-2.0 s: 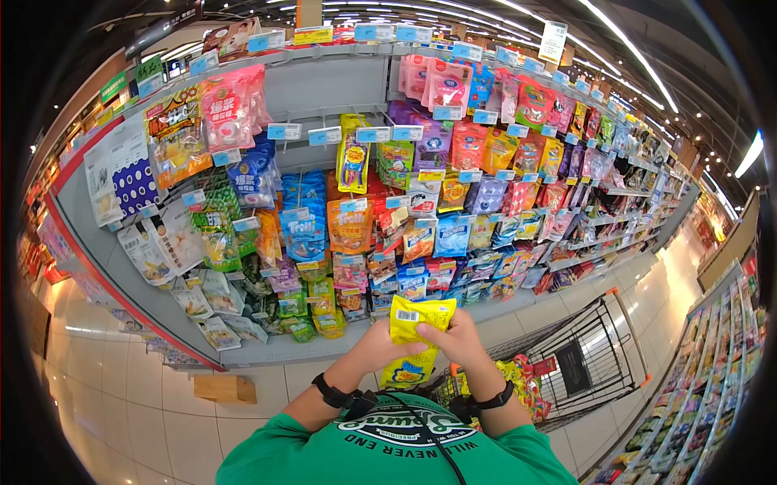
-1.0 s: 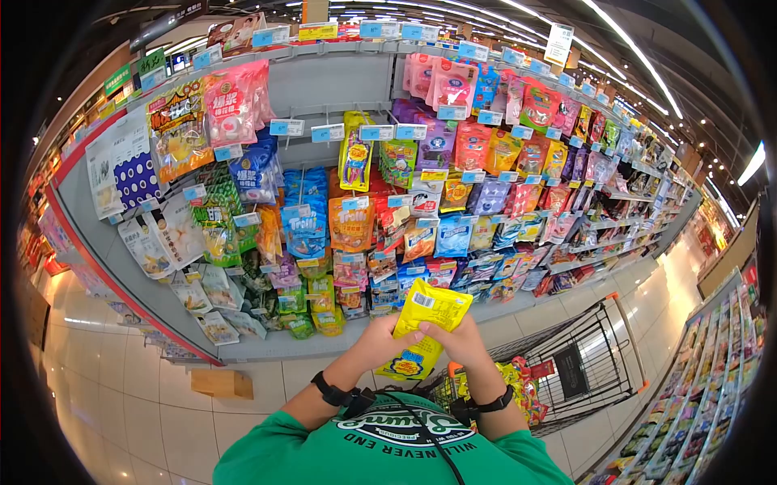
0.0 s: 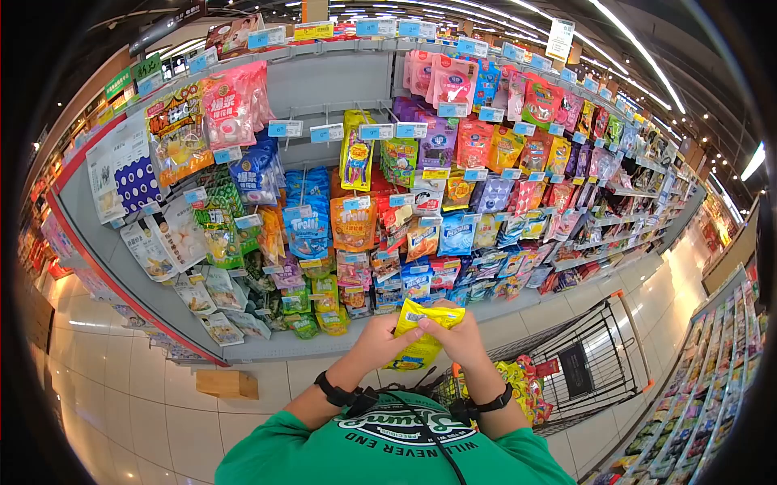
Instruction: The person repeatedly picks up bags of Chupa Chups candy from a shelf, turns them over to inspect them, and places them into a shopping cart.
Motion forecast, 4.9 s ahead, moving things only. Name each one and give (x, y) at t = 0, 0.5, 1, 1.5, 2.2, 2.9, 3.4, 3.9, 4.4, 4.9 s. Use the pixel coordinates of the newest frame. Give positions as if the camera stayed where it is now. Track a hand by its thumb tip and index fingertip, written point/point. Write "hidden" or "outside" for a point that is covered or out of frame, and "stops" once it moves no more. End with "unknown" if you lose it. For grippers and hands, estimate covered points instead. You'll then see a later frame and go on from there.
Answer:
yellow Chupa Chups candy bag: (421, 335) (418, 337) (416, 333) (411, 299) (409, 325) (418, 330) (408, 306) (401, 284) (408, 311) (415, 322)
left hand: (422, 331)/(423, 324) (420, 332)/(419, 324) (414, 326)/(415, 316) (407, 295)/(406, 286) (404, 314)/(403, 312) (406, 304)/(404, 300) (395, 305)/(418, 317) (404, 305)/(406, 290) (412, 319)/(414, 307) (420, 305)/(422, 295)
right hand: (424, 321)/(424, 320) (425, 327)/(427, 322) (426, 328)/(423, 315) (426, 317)/(429, 311) (432, 317)/(437, 316) (438, 327)/(443, 323) (427, 332)/(427, 324) (420, 325)/(424, 315) (414, 328)/(413, 315) (428, 325)/(426, 308)

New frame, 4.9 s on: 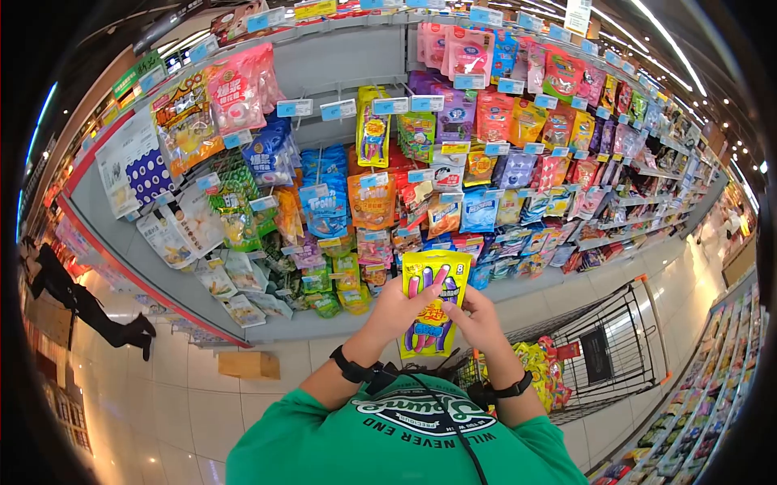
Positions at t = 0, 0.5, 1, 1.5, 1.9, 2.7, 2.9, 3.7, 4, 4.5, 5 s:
yellow Chupa Chups candy bag: (432, 304) (426, 304) (432, 287) (458, 270) (426, 229) (392, 172) (392, 167) (390, 157) (385, 142) (375, 127) (375, 133)
left hand: (437, 288)/(440, 276) (426, 275)/(428, 269) (419, 254)/(420, 253) (449, 229)/(450, 228) (406, 183)/(411, 185) (388, 132)/(383, 126) (386, 127)/(379, 119) (384, 124)/(380, 115) (372, 126)/(363, 110) (370, 137)/(373, 135) (367, 157)/(363, 152)
right hand: (446, 308)/(444, 289) (437, 306)/(432, 288) (443, 329)/(437, 325) (464, 316)/(459, 313) (440, 280)/(437, 281) (390, 212)/(389, 213) (389, 205)/(387, 206) (388, 191)/(387, 192) (385, 162)/(384, 167) (380, 138)/(382, 138) (379, 156)/(387, 151)

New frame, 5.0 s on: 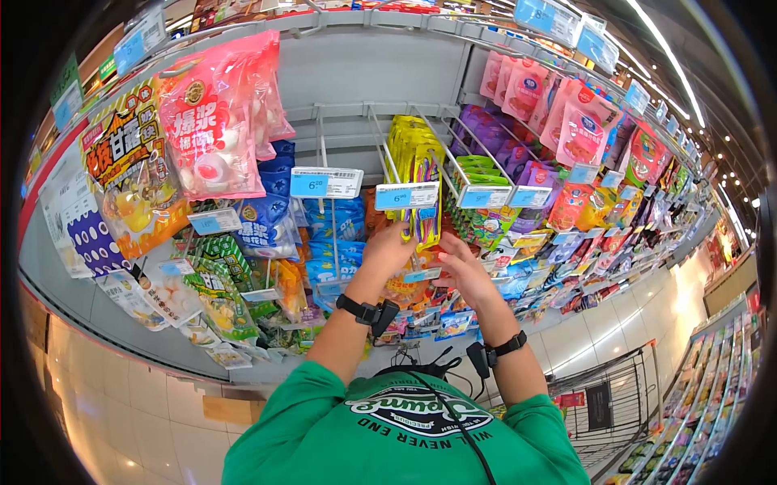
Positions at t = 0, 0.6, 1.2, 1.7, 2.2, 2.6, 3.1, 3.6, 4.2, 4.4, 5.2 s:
yellow Chupa Chups candy bag: hidden hidden hidden hidden hidden hidden (560, 428) (530, 435) (531, 432) (531, 431) (573, 425)
left hand: (416, 240)/(406, 227) (436, 238)/(431, 227) (413, 231)/(405, 220) (398, 215)/(394, 211) (414, 239)/(404, 222) (414, 226)/(403, 212) (411, 239)/(397, 233) (394, 317)/(387, 314) (420, 375)/(417, 374) (421, 379)/(419, 378) (404, 408)/(400, 403)
right hand: (443, 254)/(445, 235) (529, 333)/(521, 325) (565, 368)/(560, 363) (539, 352)/(533, 348) (531, 356)/(524, 353) (532, 362)/(526, 358) (546, 420)/(541, 419) (511, 449)/(506, 453) (518, 443)/(515, 452) (518, 440)/(515, 447) (570, 442)/(564, 443)

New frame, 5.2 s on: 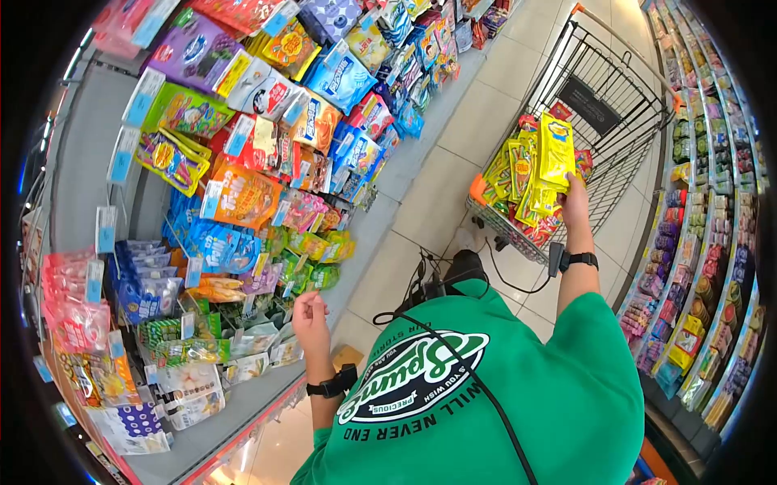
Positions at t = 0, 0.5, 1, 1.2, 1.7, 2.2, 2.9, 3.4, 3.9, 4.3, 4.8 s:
yellow Chupa Chups candy bag: (556, 150) (553, 180) (559, 171) (551, 173) (429, 104) (255, 322) (245, 396) (237, 350) (225, 269) (198, 198) (194, 187)
left hand: (316, 298)/(315, 295) (346, 278)/(344, 277) (398, 245)/(393, 242) (404, 233)/(400, 230) (427, 172)/(422, 158) (276, 354)/(280, 337) (248, 400)/(269, 404) (284, 378)/(284, 364) (237, 313)/(250, 306) (207, 233)/(215, 227) (203, 217)/(211, 213)
right hand: (569, 174)/(563, 178) (562, 193)/(560, 199) (569, 189)/(569, 194) (561, 177)/(558, 184) (495, 156)/(478, 149) (309, 344)/(296, 331) (247, 403)/(231, 384) (229, 369)/(227, 359) (244, 299)/(242, 289) (215, 212)/(217, 210) (211, 196)/(212, 199)

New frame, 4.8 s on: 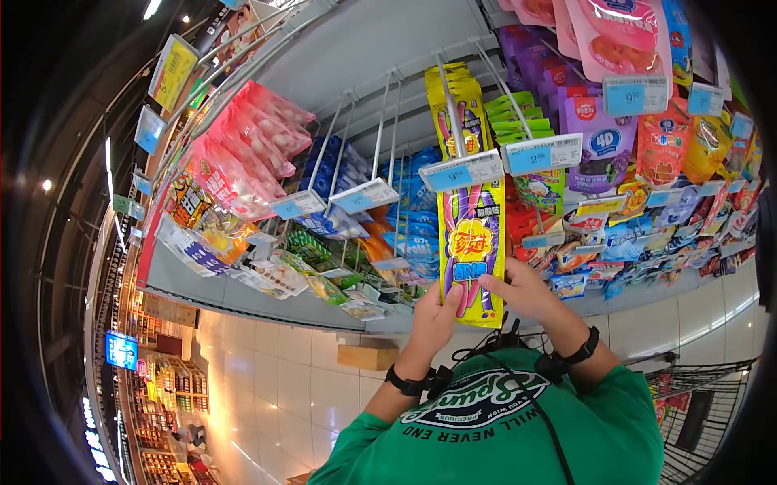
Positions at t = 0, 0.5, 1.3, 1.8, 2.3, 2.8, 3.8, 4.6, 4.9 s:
yellow Chupa Chups candy bag: (472, 241) (468, 162) (466, 154) stops
yellow Chupa Chups candy bag: hidden hidden hidden hidden hidden hidden (618, 464) (626, 448) (633, 454)
left hand: (458, 285)/(463, 280) (452, 213)/(453, 207) (467, 214)/(467, 206) (483, 217)/(473, 201) (490, 226)/(478, 211) (463, 267)/(460, 252) (400, 399)/(398, 396) (385, 445)/(381, 444) (404, 451)/(399, 447)
right hand: (482, 282)/(477, 273) (503, 265)/(503, 232) (514, 272)/(503, 260) (520, 274)/(508, 265) (530, 284)/(519, 276) (544, 319)/(538, 309) (587, 468)/(586, 465) (608, 443)/(607, 448) (617, 453)/(614, 457)

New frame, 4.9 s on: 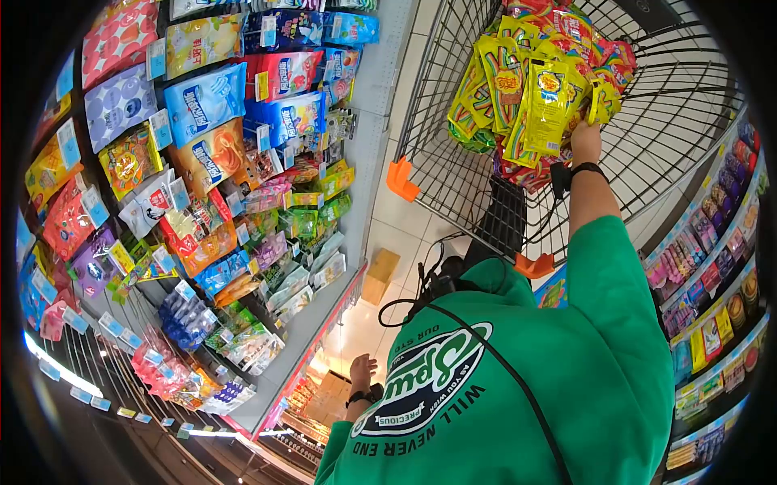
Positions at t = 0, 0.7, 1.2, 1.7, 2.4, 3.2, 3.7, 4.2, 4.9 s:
yellow Chupa Chups candy bag: (600, 105) (285, 390) (286, 447) (297, 450) (283, 430) (293, 438) (298, 433) (304, 436) (301, 430)
left hand: (368, 357)/(369, 354) (309, 349)/(303, 329) (312, 414)/(310, 406) (335, 420)/(332, 413) (321, 412)/(325, 405) (328, 407)/(328, 403) (333, 404)/(326, 395) (334, 406)/(329, 399) (332, 402)/(321, 396)
right hand: (581, 123)/(590, 127) (334, 332)/(310, 309) (289, 427)/(283, 419) (274, 442)/(272, 433) (306, 414)/(304, 405) (312, 427)/(302, 420) (315, 426)/(308, 419) (319, 430)/(314, 422) (317, 422)/(313, 412)

